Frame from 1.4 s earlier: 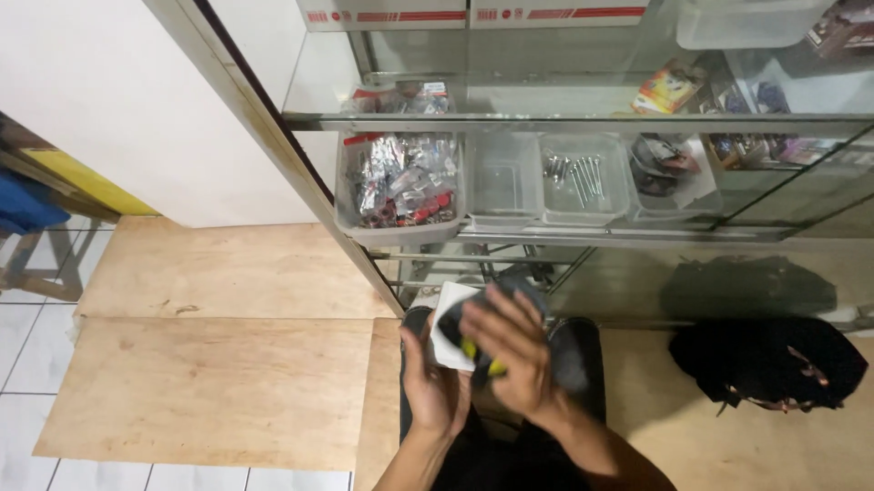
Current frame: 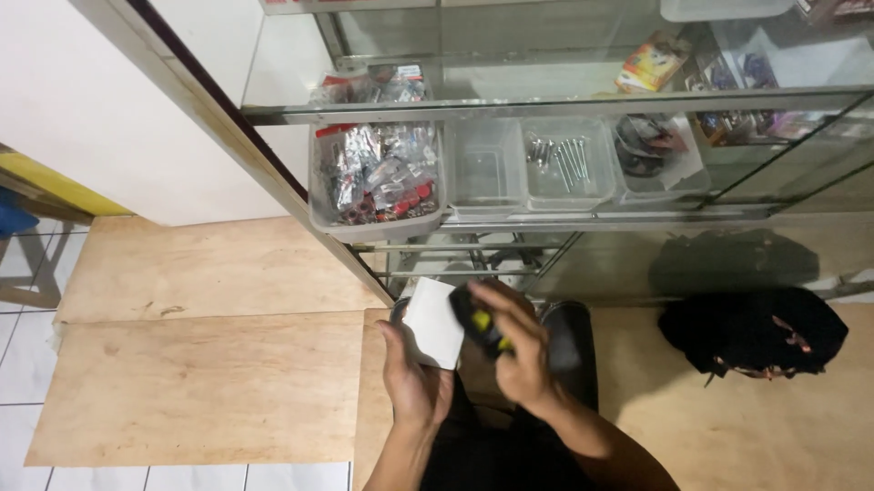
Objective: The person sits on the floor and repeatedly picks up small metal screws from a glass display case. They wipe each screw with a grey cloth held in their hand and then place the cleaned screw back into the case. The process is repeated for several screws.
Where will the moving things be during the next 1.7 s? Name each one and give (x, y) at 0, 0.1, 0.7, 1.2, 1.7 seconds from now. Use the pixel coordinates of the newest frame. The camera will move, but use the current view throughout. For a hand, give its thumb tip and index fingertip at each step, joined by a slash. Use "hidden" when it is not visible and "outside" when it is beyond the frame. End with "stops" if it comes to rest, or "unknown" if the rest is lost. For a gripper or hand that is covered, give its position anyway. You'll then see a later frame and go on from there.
grey cloth with black and yellow part: (486, 321) (502, 302) (468, 372) (475, 366) (494, 343)
left hand: (380, 326)/(427, 296) (380, 321)/(425, 300) (381, 336)/(421, 271) (361, 330)/(419, 272) (366, 318)/(428, 274)
right hand: (495, 337)/(484, 311) (509, 323)/(518, 298) (453, 372)/(447, 360) (455, 376)/(448, 358) (496, 343)/(483, 322)

